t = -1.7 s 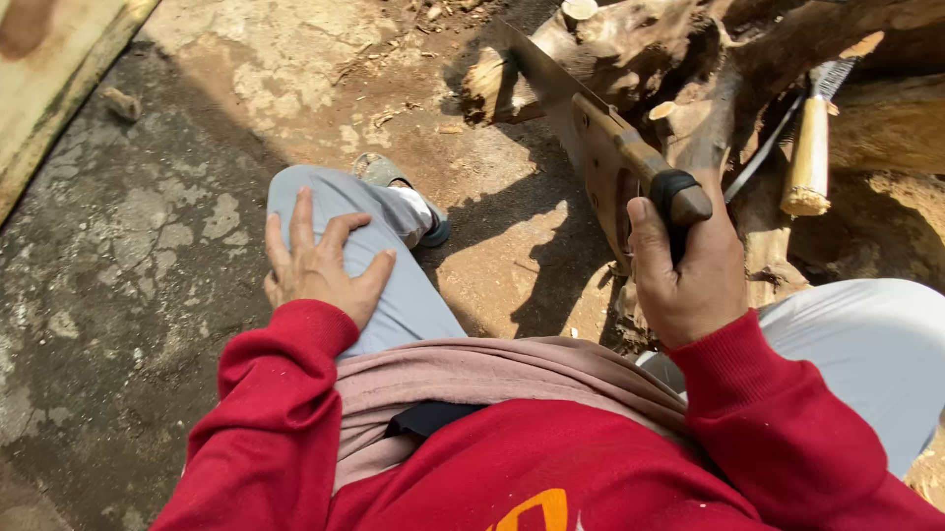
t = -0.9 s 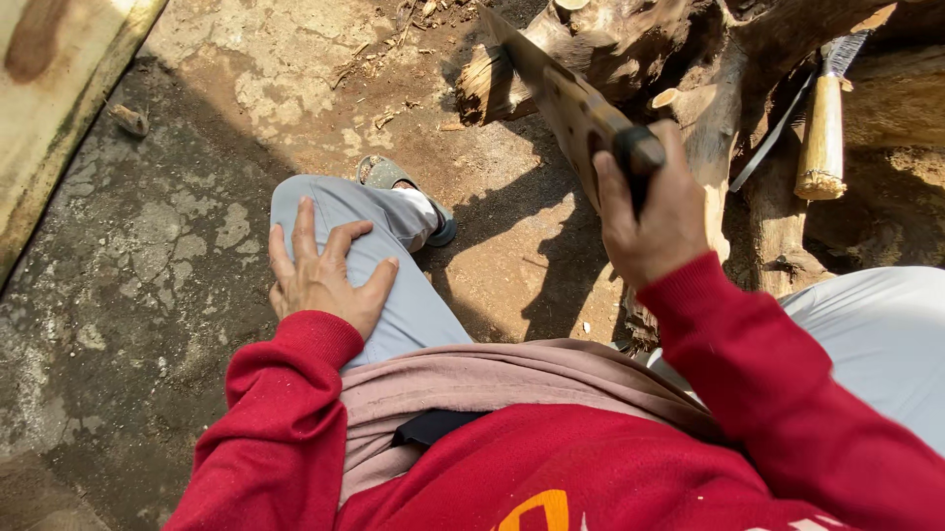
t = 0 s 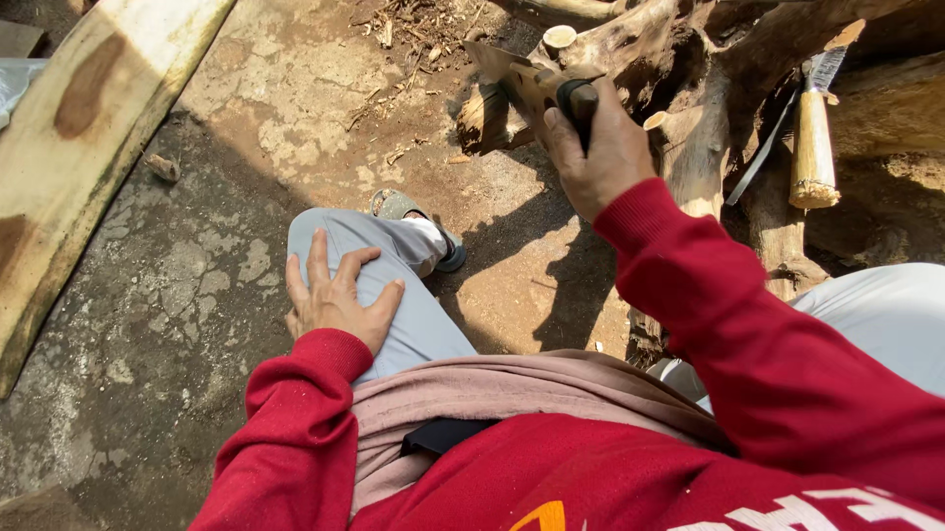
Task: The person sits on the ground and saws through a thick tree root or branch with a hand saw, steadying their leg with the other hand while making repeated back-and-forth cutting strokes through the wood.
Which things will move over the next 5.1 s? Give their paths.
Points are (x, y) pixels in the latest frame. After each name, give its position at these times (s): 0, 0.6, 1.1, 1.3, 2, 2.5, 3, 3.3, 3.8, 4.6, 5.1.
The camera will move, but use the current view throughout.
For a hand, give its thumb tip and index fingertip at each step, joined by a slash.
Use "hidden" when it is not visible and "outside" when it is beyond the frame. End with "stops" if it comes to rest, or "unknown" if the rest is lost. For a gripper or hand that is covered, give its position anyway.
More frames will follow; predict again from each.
hand saw with wooden handle: (529, 86) (516, 74) (510, 66) (534, 86) (571, 114) (535, 95) (514, 65) (572, 108) (569, 104) (545, 74) (574, 115)
right hand: (558, 117)/(574, 103) (540, 87)/(558, 76) (535, 73)/(550, 67) (578, 99)/(590, 91) (633, 155)/(640, 138) (573, 122)/(583, 103) (537, 71)/(548, 54) (633, 151)/(639, 133) (648, 142)/(636, 112) (595, 62)/(608, 66) (649, 170)/(656, 163)

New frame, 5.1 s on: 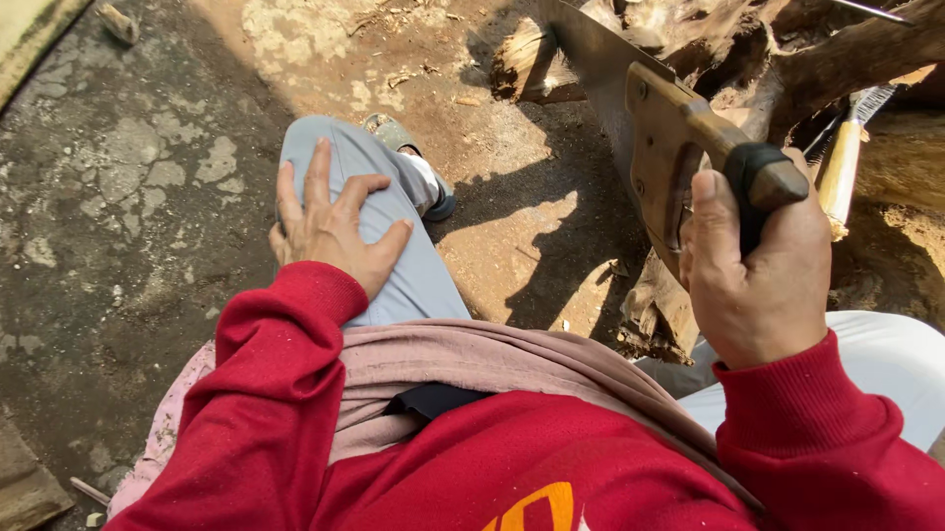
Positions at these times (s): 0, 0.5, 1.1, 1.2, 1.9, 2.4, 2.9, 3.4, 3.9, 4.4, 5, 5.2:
hand saw with wooden handle: (647, 109) (601, 86) (607, 123) (625, 165) (598, 157) (620, 181) (619, 159) (590, 83) (578, 51) (583, 94) (578, 63) (597, 101)
right hand: (711, 192)/(715, 184) (638, 153)/(652, 156) (622, 205)/(637, 212) (637, 261)/(644, 264) (602, 249)/(607, 239) (619, 276)/(626, 263) (625, 245)/(631, 232) (595, 158)/(599, 141) (582, 131)/(584, 106) (590, 170)/(592, 153) (585, 133)/(587, 129) (605, 183)/(607, 173)

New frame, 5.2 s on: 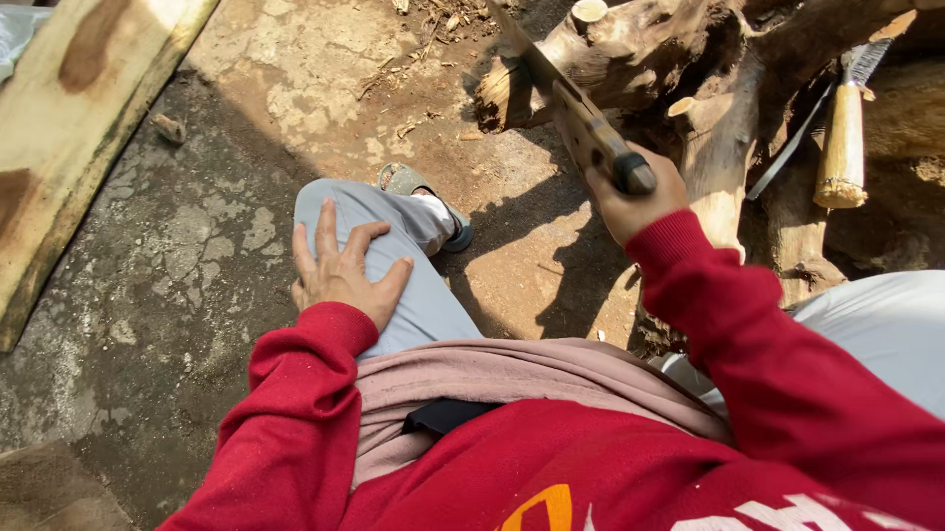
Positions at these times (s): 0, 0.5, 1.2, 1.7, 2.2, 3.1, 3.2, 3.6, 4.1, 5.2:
hand saw with wooden handle: (567, 103) (545, 64) (570, 108) (545, 59) (539, 56) (606, 147) (601, 137) (559, 82) (549, 61) (547, 58)
right hand: (591, 178)/(592, 168) (566, 126)/(563, 121) (591, 182)/(593, 171) (560, 120)/(566, 114) (560, 112)/(564, 105) (625, 217)/(633, 217) (633, 220)/(635, 199) (586, 155)/(592, 155) (571, 124)/(576, 123) (575, 117)/(580, 118)

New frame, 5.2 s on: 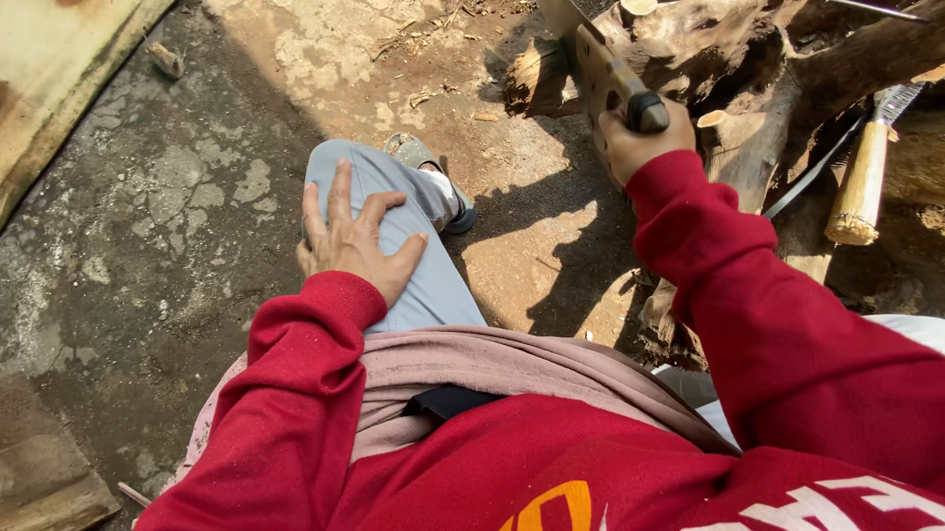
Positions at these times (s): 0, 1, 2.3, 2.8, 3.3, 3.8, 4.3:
hand saw with wooden handle: (591, 59) (635, 162) (614, 111) (637, 149) (624, 126) (603, 80) (588, 54)
right hand: (608, 124)/(613, 126) (649, 253)/(655, 254) (631, 182)/(634, 183) (655, 236)/(662, 236) (634, 203)/(641, 204) (620, 149)/(628, 154) (600, 109)/(610, 100)

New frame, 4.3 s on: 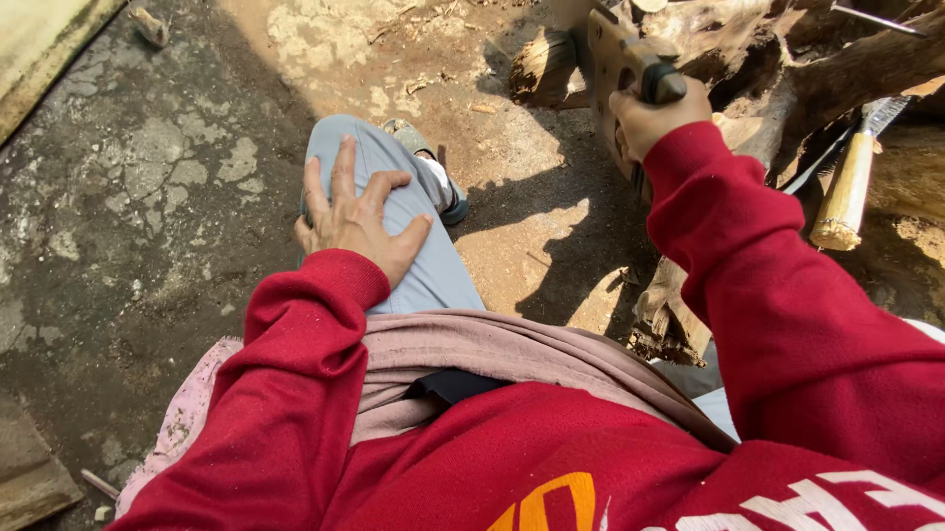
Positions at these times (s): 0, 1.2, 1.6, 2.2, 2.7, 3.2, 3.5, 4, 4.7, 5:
hand saw with wooden handle: (602, 47) (598, 41) (634, 121) (638, 128) (631, 121) (601, 42) (637, 71) (649, 143) (623, 133) (609, 96)
right hand: (610, 103)/(620, 95) (604, 93)/(609, 66) (642, 204)/(647, 186) (643, 208)/(647, 198) (653, 195)/(668, 202) (625, 44)/(642, 30) (676, 115)/(678, 104) (669, 213)/(683, 227) (632, 203)/(652, 220) (615, 163)/(627, 171)

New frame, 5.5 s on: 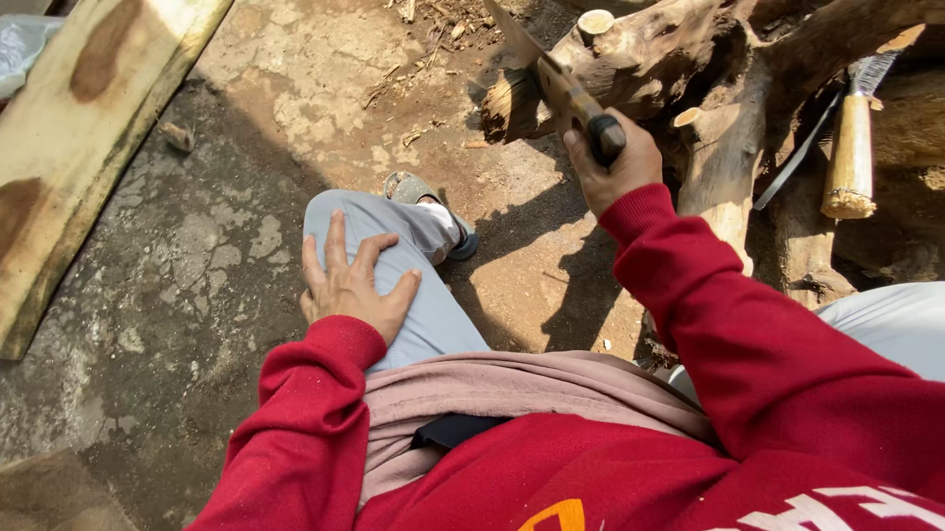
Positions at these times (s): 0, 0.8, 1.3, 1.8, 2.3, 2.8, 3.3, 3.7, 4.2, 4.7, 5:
hand saw with wooden handle: (554, 83) (617, 183) (582, 139) (560, 97) (550, 80) (583, 107) (605, 139) (551, 79) (537, 54) (540, 57) (591, 98)
right hand: (567, 137)/(576, 137) (639, 256)/(643, 249) (605, 210)/(617, 212) (582, 150)/(590, 151) (574, 131)/(582, 110) (615, 158)/(627, 132) (664, 184)/(694, 187) (572, 105)/(579, 99) (546, 53)/(557, 57) (557, 52)/(562, 45) (632, 113)/(641, 113)

